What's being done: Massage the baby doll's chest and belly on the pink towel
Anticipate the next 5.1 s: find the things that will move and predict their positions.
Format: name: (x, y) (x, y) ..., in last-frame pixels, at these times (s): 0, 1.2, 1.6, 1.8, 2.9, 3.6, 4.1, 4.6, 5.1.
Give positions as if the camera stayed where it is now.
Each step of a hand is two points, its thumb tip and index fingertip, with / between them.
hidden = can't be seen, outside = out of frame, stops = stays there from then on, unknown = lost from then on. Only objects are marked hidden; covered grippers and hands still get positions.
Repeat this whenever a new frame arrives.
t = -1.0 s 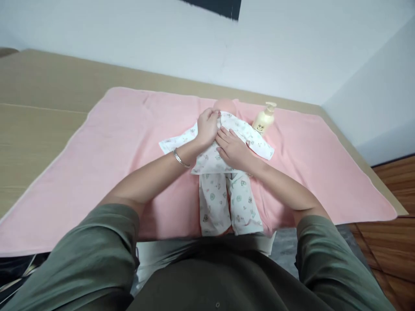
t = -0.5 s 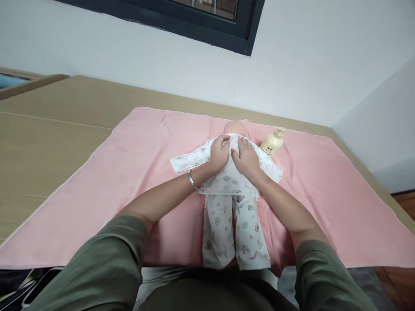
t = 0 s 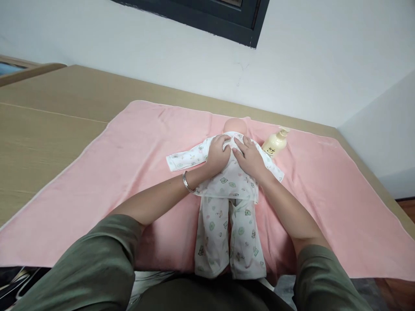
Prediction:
right hand: (233, 149)/(235, 138) (238, 149)/(243, 141) (240, 150)/(243, 154) (241, 148)/(244, 144) (240, 148)/(242, 142) (240, 149)/(244, 139) (240, 149)/(243, 140) (239, 150)/(242, 139) (238, 156)/(241, 146)

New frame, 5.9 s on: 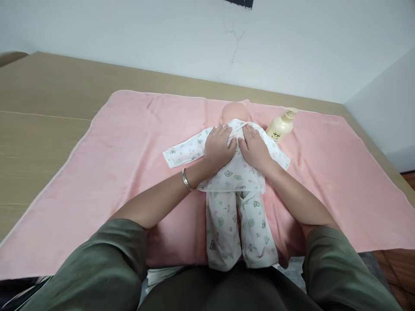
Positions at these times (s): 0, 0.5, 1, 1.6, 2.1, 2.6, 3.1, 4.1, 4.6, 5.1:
right hand: (240, 138)/(244, 125) (238, 139)/(242, 127) (242, 141)/(242, 133) (242, 141)/(244, 138) (240, 139)/(243, 127) (241, 141)/(241, 131) (241, 139)/(244, 128) (240, 135)/(237, 123) (239, 141)/(232, 131) (250, 135)/(242, 125)

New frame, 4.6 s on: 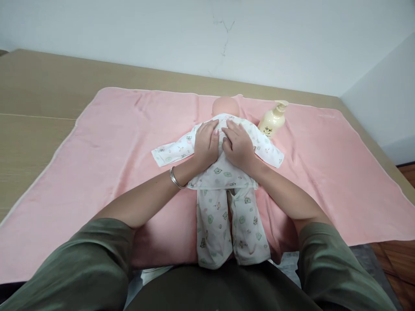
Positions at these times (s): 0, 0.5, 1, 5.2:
left hand: (216, 130)/(220, 122) (226, 131)/(228, 125) (249, 73)/(263, 87) (243, 188)/(260, 190)
right hand: (228, 138)/(221, 128) (237, 130)/(229, 120) (274, 104)/(276, 93) unknown

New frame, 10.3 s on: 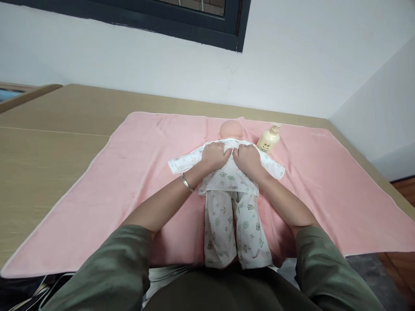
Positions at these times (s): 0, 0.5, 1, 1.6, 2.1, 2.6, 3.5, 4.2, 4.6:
left hand: (230, 149)/(222, 150) (230, 150)/(226, 149) (231, 151)/(229, 149) (227, 150)/(229, 148) (227, 149)/(226, 148) (228, 149)/(226, 150) (229, 152)/(224, 143) stops
right hand: (235, 149)/(239, 152) (236, 149)/(239, 151) (236, 150)/(241, 150) (235, 149)/(240, 150) (236, 148)/(241, 152) (236, 147)/(240, 145) (234, 151)/(241, 154) (235, 148)/(238, 138) (234, 156)/(225, 149)

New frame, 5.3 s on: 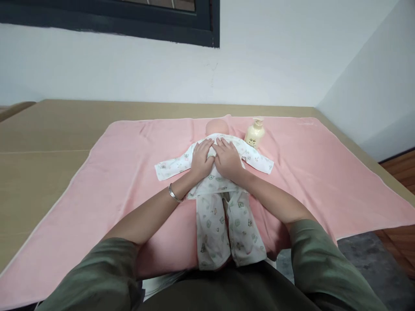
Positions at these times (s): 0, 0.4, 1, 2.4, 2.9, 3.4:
left hand: (211, 157)/(214, 142) (220, 167)/(216, 151) (236, 111)/(248, 113) (215, 188)/(198, 154) unknown
right hand: (217, 156)/(212, 145) (221, 179)/(219, 163) (249, 122)/(251, 115) (166, 241)/(148, 191) (158, 288)/(149, 198) (213, 150)/(201, 134)

